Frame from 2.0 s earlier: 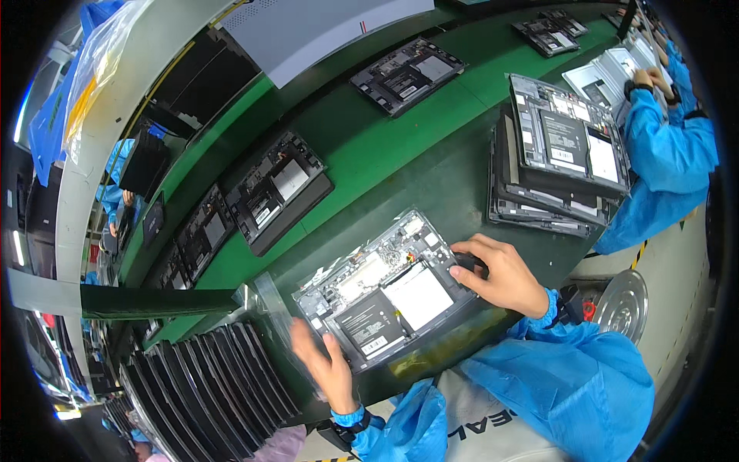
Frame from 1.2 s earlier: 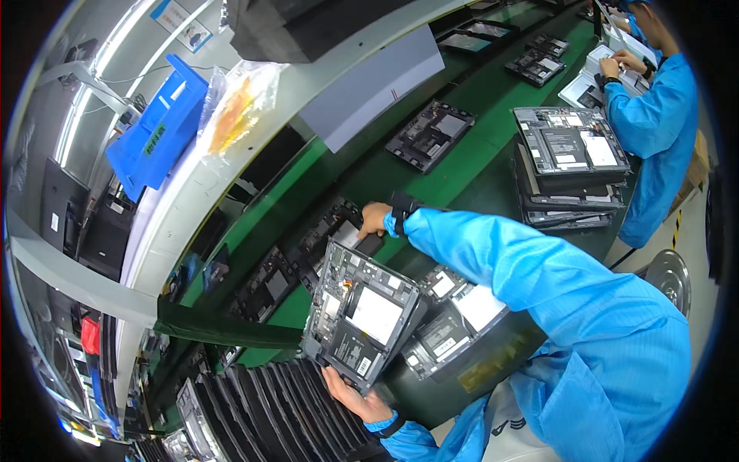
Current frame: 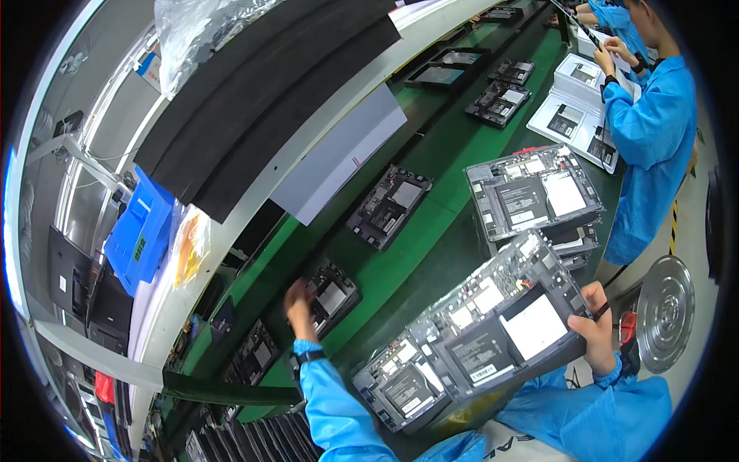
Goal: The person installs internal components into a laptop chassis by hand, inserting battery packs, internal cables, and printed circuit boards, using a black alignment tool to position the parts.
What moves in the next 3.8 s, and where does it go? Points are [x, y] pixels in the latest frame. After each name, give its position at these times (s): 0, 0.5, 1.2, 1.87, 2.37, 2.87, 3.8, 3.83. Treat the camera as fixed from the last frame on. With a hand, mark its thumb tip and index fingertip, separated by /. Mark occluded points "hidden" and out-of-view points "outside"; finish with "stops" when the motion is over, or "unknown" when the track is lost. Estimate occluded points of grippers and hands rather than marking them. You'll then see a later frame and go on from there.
open laptop chassis with battery: [327, 296] [291, 339] stops
open laptop chassis with battery: [499, 318] [509, 332] [389, 369] [409, 371] stops
open laptop chassis with battery: [389, 206] [365, 213] hidden hidden hidden hidden hidden hidden
black alignment tool: [600, 311] [606, 316] [501, 304] [493, 334] [475, 344] [455, 353] [443, 351] [443, 351]
left hand: [298, 291]/[296, 286] [344, 227]/[348, 225] [337, 426]/[339, 416] [371, 427]/[362, 409] [380, 435]/[362, 424] [431, 396]/[423, 382] stops
right hand: [567, 320]/[577, 300] [577, 327]/[586, 308] [476, 314]/[470, 310] [465, 344]/[460, 322] [485, 327]/[474, 315] [445, 367]/[447, 354] [444, 360]/[432, 352] [445, 360]/[433, 352]

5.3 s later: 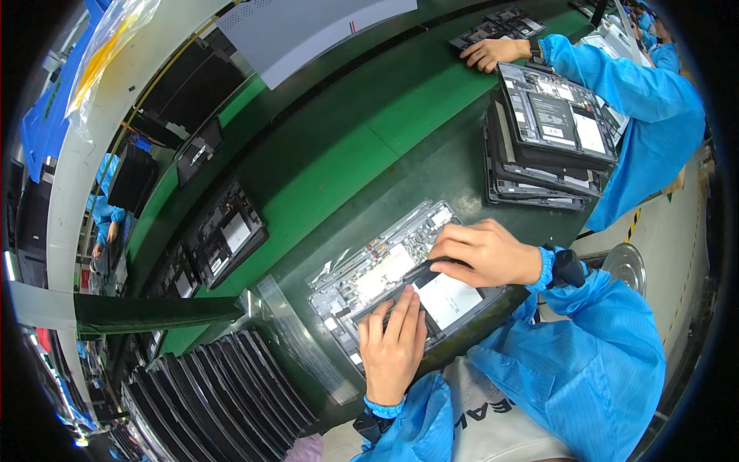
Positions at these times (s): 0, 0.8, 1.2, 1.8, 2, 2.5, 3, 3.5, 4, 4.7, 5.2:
black alignment tool: [445, 261] [446, 246] [446, 244] [448, 248] [448, 245] [441, 238] [435, 260] [429, 268] [427, 267] [442, 250] [441, 255]
right hand: [439, 273]/[439, 261] [429, 263]/[435, 253] [430, 261]/[435, 254] [433, 264]/[438, 254] [431, 262]/[437, 253] [427, 255]/[431, 247] [438, 273]/[432, 254] [434, 276]/[429, 261] [434, 275]/[429, 260] [434, 262]/[435, 247] [432, 268]/[433, 256]

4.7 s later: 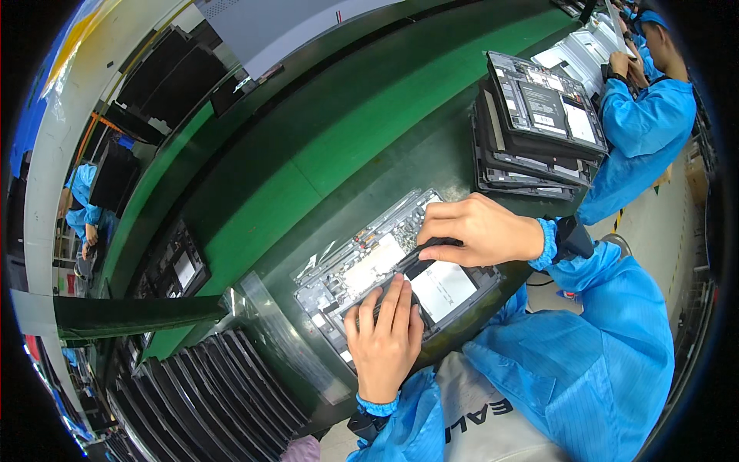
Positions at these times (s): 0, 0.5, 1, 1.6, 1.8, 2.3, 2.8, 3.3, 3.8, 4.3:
right hand: [428, 256]/[429, 240] [426, 263]/[427, 249] [423, 266]/[420, 253] [424, 266]/[420, 251] [425, 266]/[420, 252] [423, 266]/[423, 253] [428, 256]/[435, 244] [415, 255]/[424, 240] [414, 257]/[423, 244] [412, 256]/[418, 244]

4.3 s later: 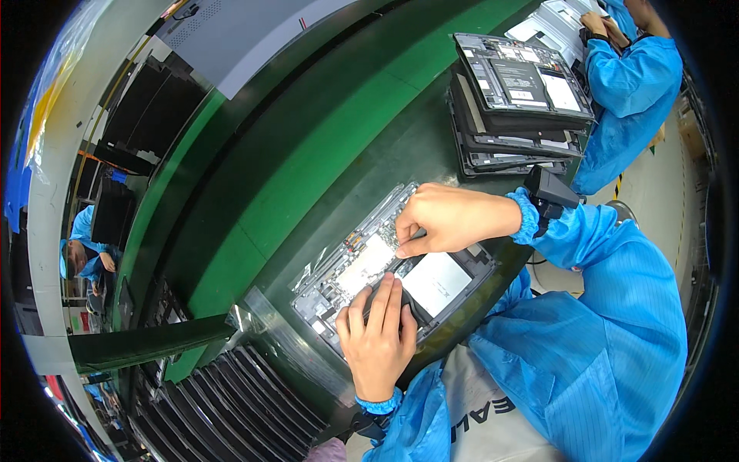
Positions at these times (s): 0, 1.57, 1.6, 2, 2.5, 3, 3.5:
black alignment tool: [417, 234] [421, 273] [420, 275] [454, 281] [502, 323] [509, 268] [510, 280]
left hand: [399, 310]/[395, 283] [438, 433]/outside [440, 437]/outside [464, 406]/[456, 424] [478, 339]/[475, 336] [481, 310]/[477, 290] [485, 314]/[482, 289]
right hand: [403, 256]/[408, 242] [417, 265]/[386, 262] [416, 266]/[385, 264] [453, 295]/[439, 273] [495, 339]/[490, 329] [499, 280]/[499, 267] [499, 288]/[497, 281]

